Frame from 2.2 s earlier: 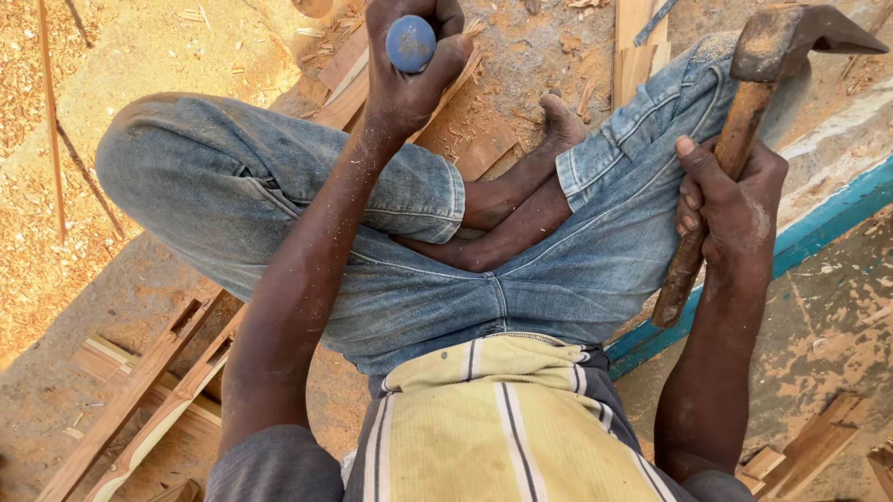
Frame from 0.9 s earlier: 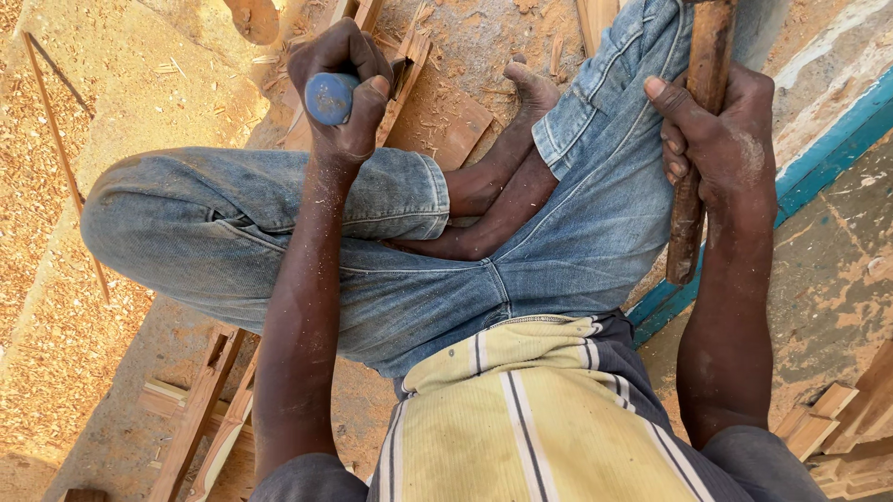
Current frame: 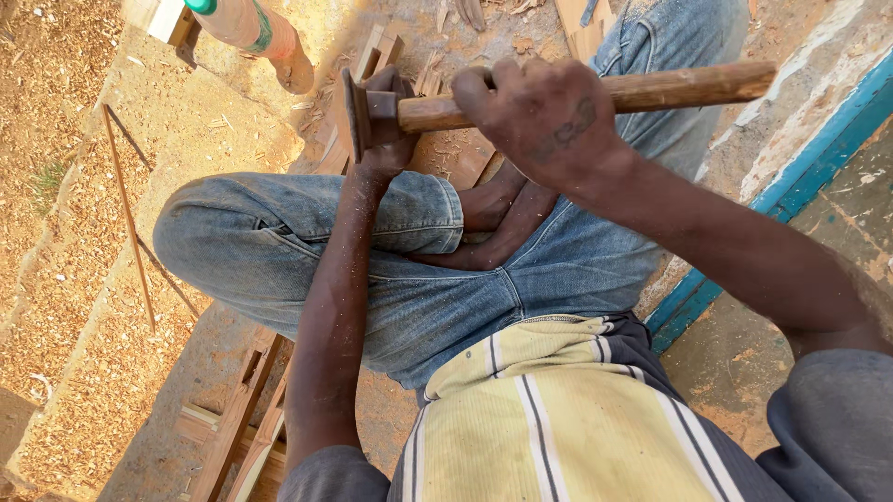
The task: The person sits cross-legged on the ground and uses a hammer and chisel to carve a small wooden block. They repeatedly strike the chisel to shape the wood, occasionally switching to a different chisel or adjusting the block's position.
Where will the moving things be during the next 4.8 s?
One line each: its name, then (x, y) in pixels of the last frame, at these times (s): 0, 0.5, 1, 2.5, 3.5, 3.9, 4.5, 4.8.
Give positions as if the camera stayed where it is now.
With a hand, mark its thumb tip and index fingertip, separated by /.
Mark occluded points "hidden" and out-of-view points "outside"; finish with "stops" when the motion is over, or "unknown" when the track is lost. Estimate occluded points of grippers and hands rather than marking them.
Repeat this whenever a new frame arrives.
blue-handled chisel: (361, 119) (372, 106) (383, 93) (303, 125) (390, 63) (379, 56) (393, 66) (406, 63)
wooden-handled hammer: (516, 103) (522, 92) (624, 74) outside (511, 5) stops
left hand: (434, 102)/(405, 105) (447, 79)/(434, 80) (428, 66)/(398, 95) (355, 76)/(336, 116) (308, 349)/(283, 345) (321, 332)/(289, 324) (336, 334)/(306, 317) (339, 337)/(316, 331)
right hand: (475, 92)/(486, 79) (505, 100)/(507, 76) (579, 119)/(614, 117) (539, 6)/outside (412, 113)/(417, 75) (399, 103)/(409, 71) (397, 95)/(425, 83) (403, 93)/(440, 85)

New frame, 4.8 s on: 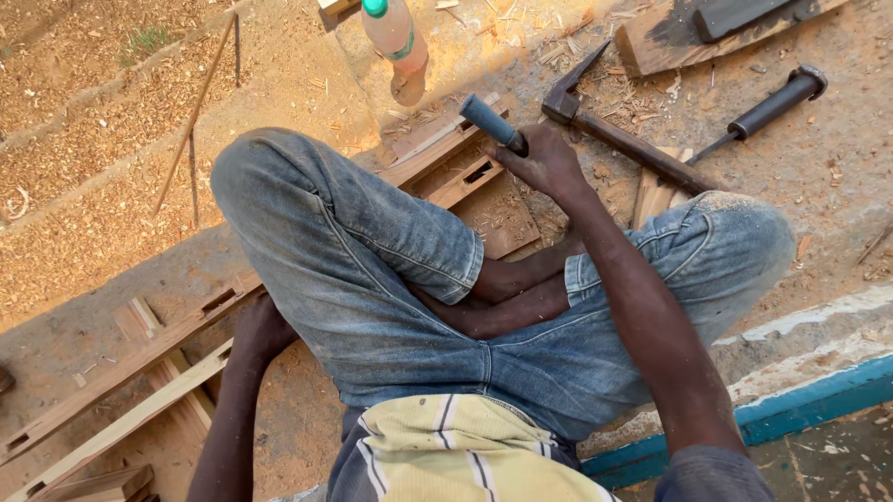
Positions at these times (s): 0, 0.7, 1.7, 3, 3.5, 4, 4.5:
blue-handled chisel: (505, 132) (446, 108) (462, 132) (508, 126) (518, 158) (510, 163) (478, 140)
wooden-handled hammer: (621, 141) (621, 141) (656, 152) (727, 232) (749, 192) (681, 198) (682, 211)
two-tone wooden rail with mortises: (216, 360) (260, 327) stops
left hand: (310, 317)/(293, 300) (496, 86)/(483, 122) (506, 122)/(502, 133) (553, 125)/(530, 138) (560, 153)/(534, 167) (551, 161)/(523, 164) (528, 135)/(496, 156)
right hand: (489, 154)/(521, 164) (589, 151)/(614, 125) (623, 164)/(648, 133) (715, 157)/(702, 178) (607, 168)/(642, 158) (609, 192)/(625, 190) (648, 234)/(673, 239)

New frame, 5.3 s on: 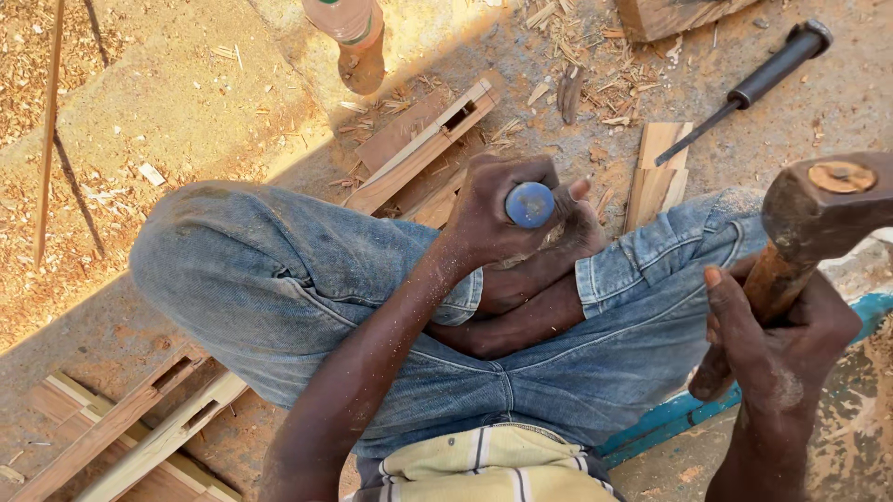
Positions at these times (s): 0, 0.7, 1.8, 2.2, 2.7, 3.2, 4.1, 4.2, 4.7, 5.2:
blue-handled chisel: (529, 205) (555, 205) (549, 188) (547, 196) (549, 200) (547, 198) (595, 246) (579, 248) (565, 208) (507, 145)
wooden-handled hammer: (776, 272) (824, 310) (765, 216) (724, 227) (832, 217) (841, 244) (651, 72) (602, 79) (609, 86) (609, 86)
two-tone wooden rail with mortises: (220, 393) (220, 393) (220, 393) (220, 393) (220, 393) (220, 393) (220, 393) (220, 393) (220, 393) (193, 394)
left hand: (578, 185)/(535, 207) (633, 241)/(628, 201) (635, 208)/(621, 178) (638, 226)/(633, 183) (633, 216)/(615, 197) (619, 219)/(599, 195) (650, 354)/(665, 310) (631, 361)/(654, 311) (633, 274)/(651, 269) (251, 330)/(235, 314)
right hand: (719, 275)/(733, 283) (741, 272)/(769, 277) (728, 246)/(760, 247) (693, 222)/(726, 200) (783, 237)/(831, 231) (706, 229)/(734, 229) (620, 110)/(654, 112) (590, 103)/(623, 110) (552, 195)/(539, 223) (469, 137)/(467, 114)

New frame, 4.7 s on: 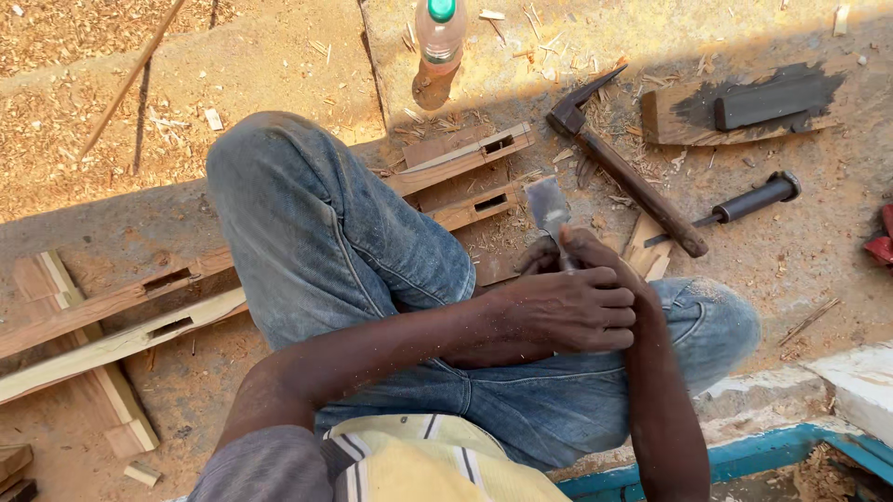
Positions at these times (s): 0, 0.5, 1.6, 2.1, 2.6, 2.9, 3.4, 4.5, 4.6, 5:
blue-handled chisel: (564, 251) (528, 193) (602, 188) (540, 180) (494, 168) (519, 198) (558, 170) (548, 246) (542, 248) (524, 268)
two-tone wooden rail with mortises: (216, 308) (175, 315) (113, 194) outside outside (140, 302) (193, 309) (223, 322) stops
left hand: (607, 325)/(623, 324) (250, 278)/(242, 259) (118, 238)/(53, 222) outside outside outside (87, 335)/(75, 378) (531, 244)/(470, 218) (530, 243)/(468, 220) (523, 238)/(465, 217)
right hand: (557, 234)/(539, 259) (500, 173)/(503, 158) (580, 156)/(576, 136) (502, 167)/(503, 159) (486, 149)/(466, 117) (493, 176)/(498, 184) (535, 178)/(543, 157) (546, 234)/(551, 262) (544, 236)/(543, 263) (531, 244)/(518, 276)

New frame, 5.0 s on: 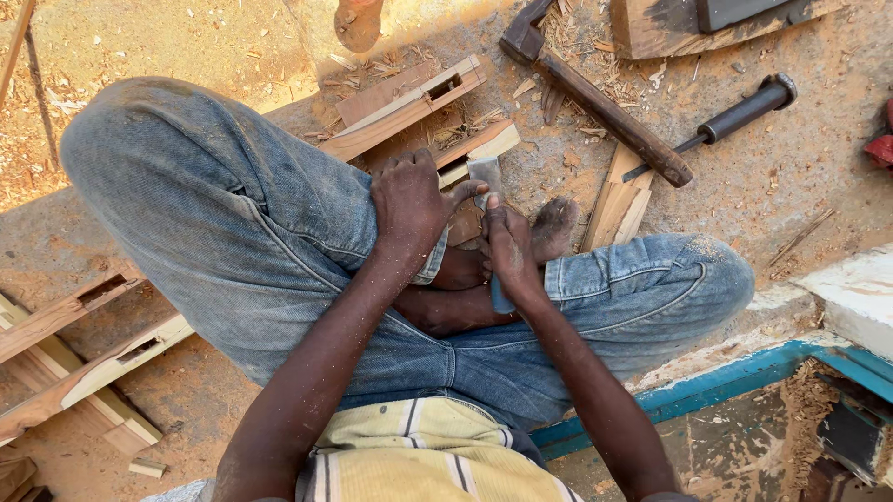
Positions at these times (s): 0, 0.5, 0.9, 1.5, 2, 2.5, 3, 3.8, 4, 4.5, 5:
blue-handled chisel: (493, 223) (487, 222) (468, 239) (582, 189) (583, 173) (791, 120) (822, 145) (796, 173) (800, 185) (531, 130) (532, 124)
two-tone wooden rail with mortises: (167, 335) (173, 331) (173, 332) (162, 336) (167, 333) (171, 332) (169, 334) (162, 331) (162, 331) (78, 367) (82, 394)
left hand: (488, 191)/(423, 174) (484, 186)/(427, 171) (480, 186)/(429, 183) (473, 145)/(464, 140) (477, 130)/(457, 132) (482, 130)/(468, 126) (465, 128)/(467, 120) (309, 302)/(303, 285) (190, 325)/(166, 304) (213, 281)/(184, 252) (231, 295)/(214, 254)
right hand: (497, 196)/(488, 232) (492, 194)/(479, 228) (488, 200)/(467, 232) (607, 159)/(578, 192) (573, 147)/(572, 161) (805, 81)/(800, 94) (868, 109)/(863, 117) (844, 126)/(829, 141) (870, 136)/(833, 154) (505, 109)/(512, 95) (500, 110)/(515, 114)

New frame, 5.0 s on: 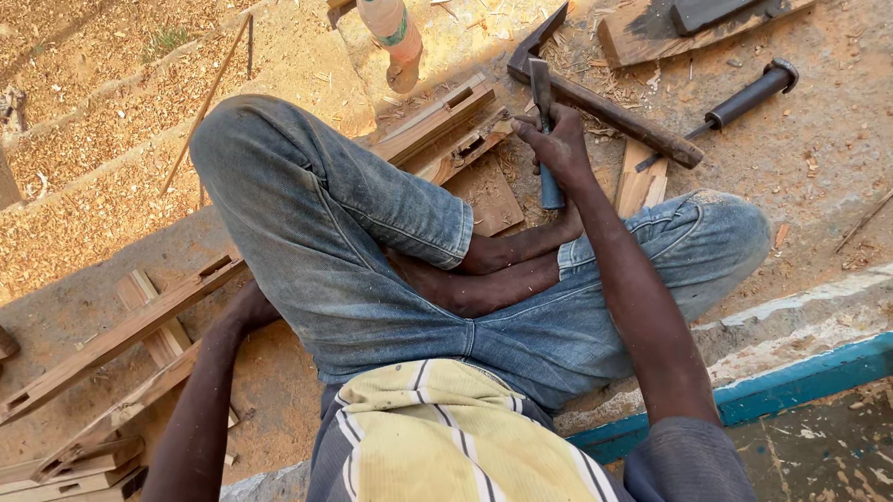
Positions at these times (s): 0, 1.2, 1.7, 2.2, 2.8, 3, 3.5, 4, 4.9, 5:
blue-handled chisel: (546, 134) (569, 141) (531, 109) (425, 99) (454, 87) (455, 86) (429, 49) (441, 70) (482, 78) (487, 78)
wooden-handled hammer: (607, 112) (607, 112) (607, 112) (603, 127) (679, 76) (729, 36) (670, 126) (755, 244) (683, 74) (614, 65)
two-tone wooden rail with mortises: (188, 363) (250, 294) stops
left hand: (305, 303)/(297, 272) (287, 235)/(274, 210) (530, 171)/(541, 130) (465, 86)/(461, 113) (483, 69)/(484, 91) (484, 69)/(482, 96) (457, 57)/(454, 33) (452, 43)/(460, 61) (511, 49)/(511, 66) (517, 51)/(513, 65)
right hand: (515, 124)/(531, 129) (563, 107)/(555, 133) (572, 82)/(555, 116) (603, 153)/(629, 141) (669, 115)/(688, 108) (663, 70)/(678, 55) (622, 155)/(661, 168) (678, 244)/(693, 265) (633, 102)/(669, 79) (625, 106)/(649, 56)

